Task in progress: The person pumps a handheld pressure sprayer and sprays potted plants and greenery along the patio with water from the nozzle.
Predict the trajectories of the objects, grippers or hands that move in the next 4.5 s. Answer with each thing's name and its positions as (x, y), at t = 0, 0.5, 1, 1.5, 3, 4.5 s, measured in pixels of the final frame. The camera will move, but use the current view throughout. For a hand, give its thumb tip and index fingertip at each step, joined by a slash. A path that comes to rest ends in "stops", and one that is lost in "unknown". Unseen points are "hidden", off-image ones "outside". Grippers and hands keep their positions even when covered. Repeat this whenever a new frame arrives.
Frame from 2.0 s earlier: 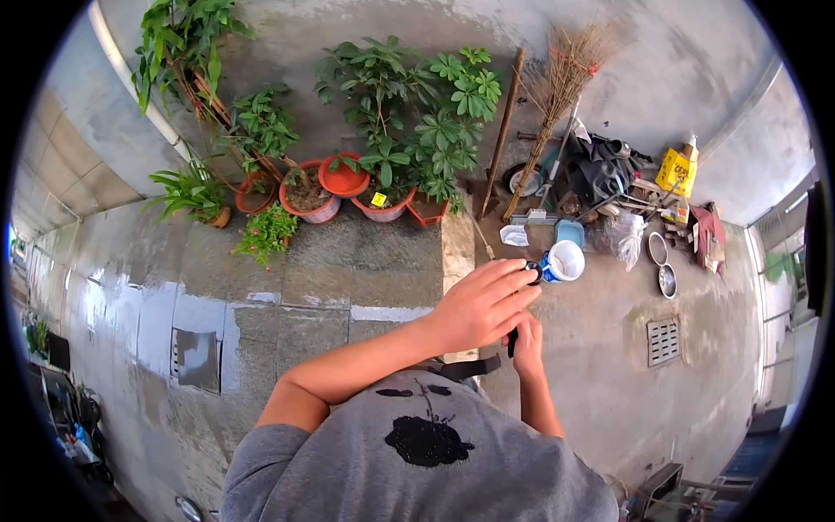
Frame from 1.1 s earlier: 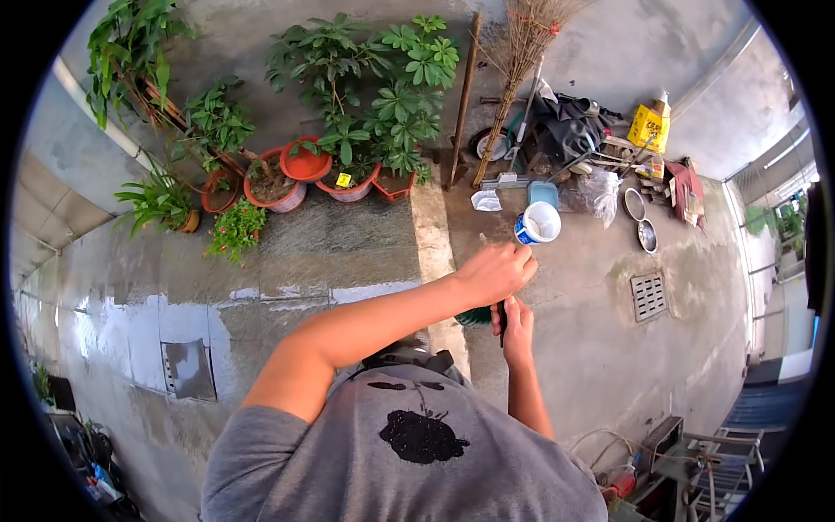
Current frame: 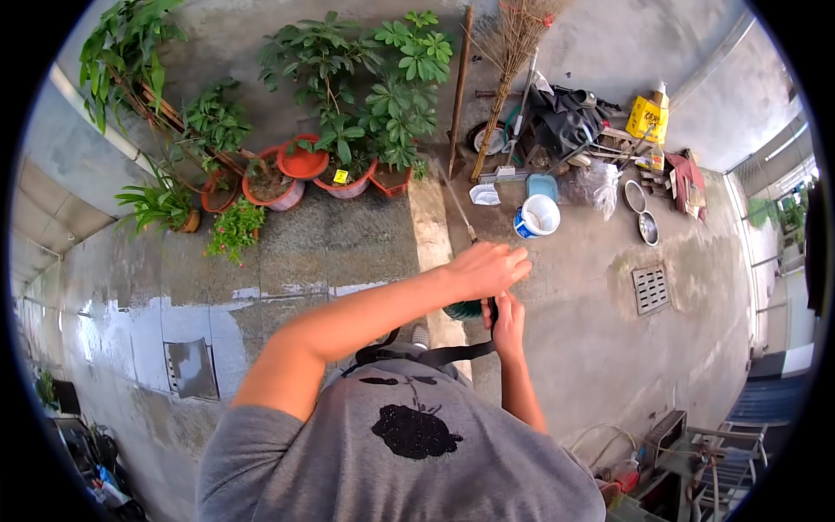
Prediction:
dark green pump pressure sprayer: (472, 301) (475, 305) (477, 311) (483, 306) (483, 319) (469, 287)
left hand: (518, 278)/(518, 268) (509, 289)/(525, 274) (517, 290)/(523, 281) (547, 274)/(553, 265) (523, 287)/(528, 281) (529, 233)/(521, 229)
right hand: (502, 289)/(486, 306) (504, 293)/(486, 308) (507, 299)/(489, 314) (514, 296)/(498, 311) (506, 310)/(493, 327) (491, 267)/(478, 284)

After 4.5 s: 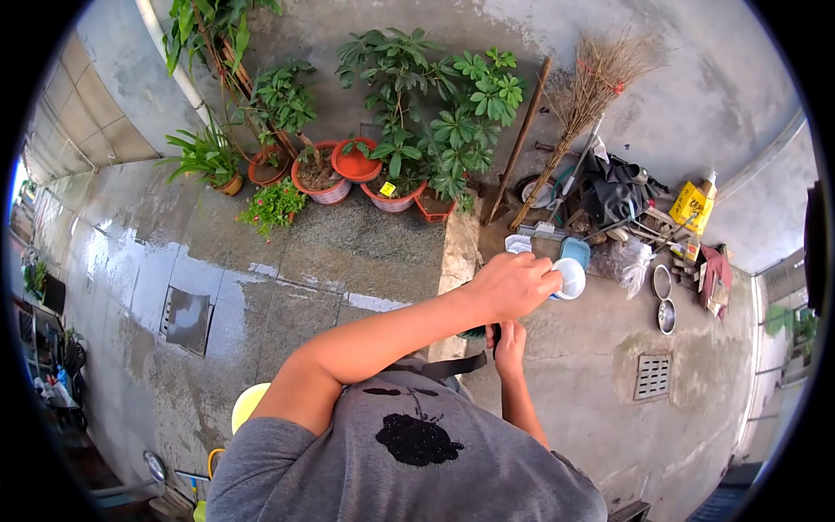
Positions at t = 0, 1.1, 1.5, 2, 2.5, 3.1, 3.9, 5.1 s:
dark green pump pressure sprayer: (480, 326) (495, 357) (509, 362) (505, 355) (500, 354) (514, 326) (488, 342) (311, 279)
left hand: (550, 290)/(543, 284) (548, 328)/(543, 322) (571, 341)/(567, 334) (570, 337)/(578, 318) (530, 326)/(547, 298) (496, 323)/(500, 299) (482, 324)/(480, 317) (293, 277)/(301, 269)
right hand: (506, 313)/(489, 326) (516, 353)/(500, 367) (533, 359)/(516, 369) (534, 349)/(516, 358) (524, 347)/(508, 359) (546, 331)/(525, 342) (514, 338)/(499, 353) (336, 264)/(327, 285)

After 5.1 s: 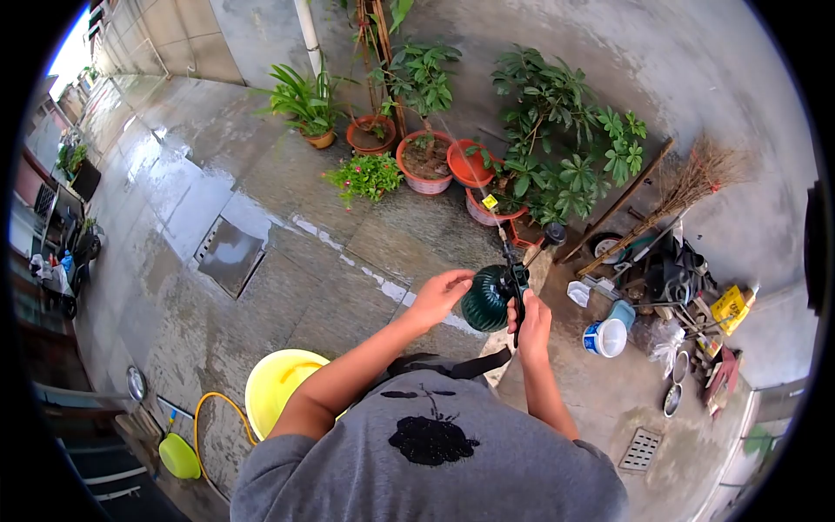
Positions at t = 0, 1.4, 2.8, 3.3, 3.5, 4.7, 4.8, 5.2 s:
dark green pump pressure sprayer: (496, 295) (445, 214) (415, 215) (413, 235) (405, 223) (413, 218) stops
left hand: (468, 285)/(472, 277) (499, 172)/(484, 166) (469, 189)/(455, 176) (455, 212)/(446, 201) (475, 173)/(458, 159) (460, 196)/(448, 186) (460, 190)/(450, 179) (438, 184)/(440, 170)
right hand: (531, 290)/(511, 305) (481, 206)/(464, 220) (457, 214)/(436, 230) (464, 223)/(446, 239) (462, 224)/(449, 236) (453, 211)/(435, 225) (450, 211)/(433, 224) (446, 209)/(430, 222)

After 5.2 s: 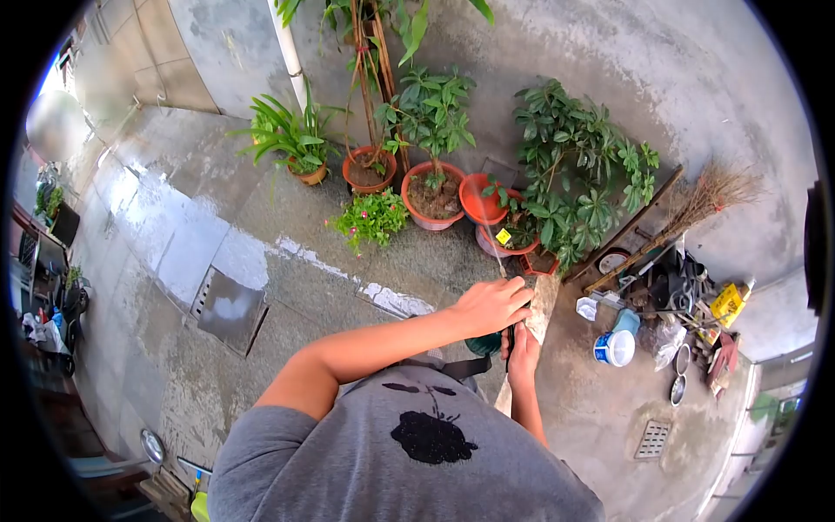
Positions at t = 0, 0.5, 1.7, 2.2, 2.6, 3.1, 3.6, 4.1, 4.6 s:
dark green pump pressure sprayer: (489, 339) (459, 337) (451, 383) (467, 387) (452, 384) (396, 381) (331, 366) (269, 297) (251, 241)
left hand: (527, 314)/(526, 296) (476, 310)/(482, 295) (457, 351)/(459, 339) (466, 360)/(468, 348) (453, 356)/(453, 345) (405, 352)/(409, 341) (328, 334)/(330, 321) (265, 261)/(268, 250) (250, 209)/(253, 199)
right hand: (522, 323)/(505, 336) (492, 317)/(476, 332) (471, 357)/(463, 375) (481, 363)/(477, 381) (466, 359)/(463, 376) (425, 360)/(417, 378) (354, 342)/(352, 360) (291, 269)/(290, 288) (270, 220)/(269, 239)

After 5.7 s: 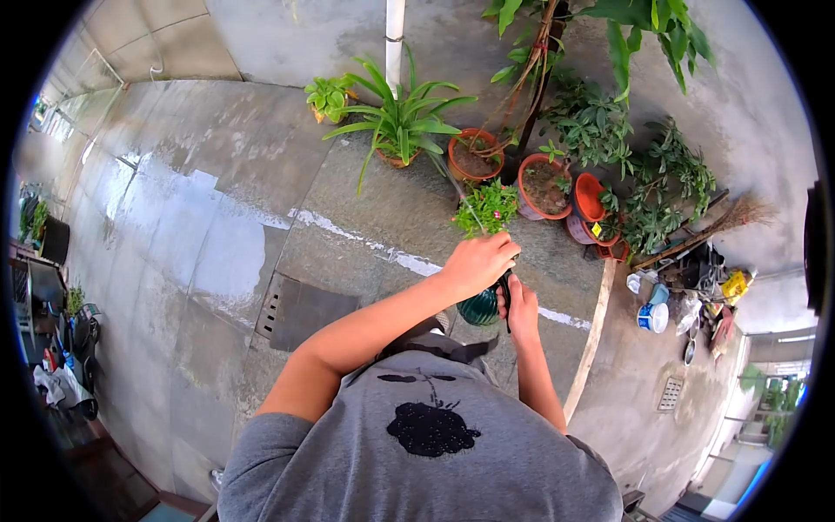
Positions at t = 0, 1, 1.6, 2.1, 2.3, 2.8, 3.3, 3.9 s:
dark green pump pressure sprayer: (483, 301) (495, 323) (508, 321) (505, 312) (505, 309) (504, 308) (509, 321) (520, 316)
left hand: (511, 265)/(514, 254) (524, 288)/(524, 277) (534, 288)/(539, 274) (528, 278)/(531, 265) (527, 273)/(529, 260) (546, 257)/(537, 244) (543, 277)/(532, 271) (549, 275)/(539, 272)
right hand: (516, 275)/(500, 294) (530, 286)/(517, 308) (539, 291)/(524, 310) (532, 285)/(517, 304) (532, 281)/(516, 300) (531, 281)/(517, 300) (534, 288)/(522, 306) (540, 291)/(529, 309)

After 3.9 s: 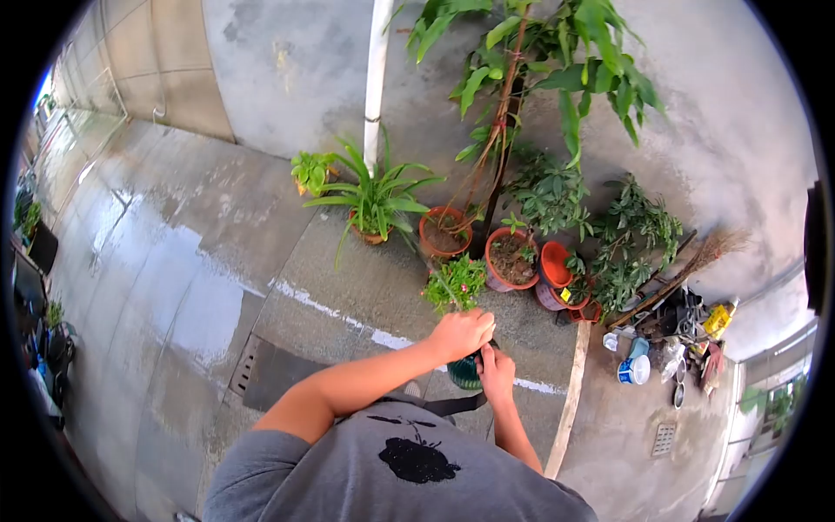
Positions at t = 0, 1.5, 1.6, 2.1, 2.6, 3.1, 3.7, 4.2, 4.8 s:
dark green pump pressure sprayer: (467, 367) (537, 353) (533, 352) (536, 341) (537, 314) (549, 314) (579, 312) (611, 312) (607, 305)
left hand: (491, 328)/(482, 326) (597, 332)/(589, 325) (590, 332)/(582, 325) (597, 317)/(590, 299) (642, 314)/(630, 293) (634, 323)/(621, 312) (635, 345)/(630, 331) (659, 356)/(659, 342) (658, 340)/(656, 326)
right hand: (486, 344)/(478, 362) (579, 344)/(555, 351) (573, 343)/(550, 351) (574, 327)/(549, 336) (564, 324)/(540, 336) (580, 337)/(552, 351) (609, 349)/(585, 355) (635, 360)/(612, 356) (631, 344)/(610, 352)

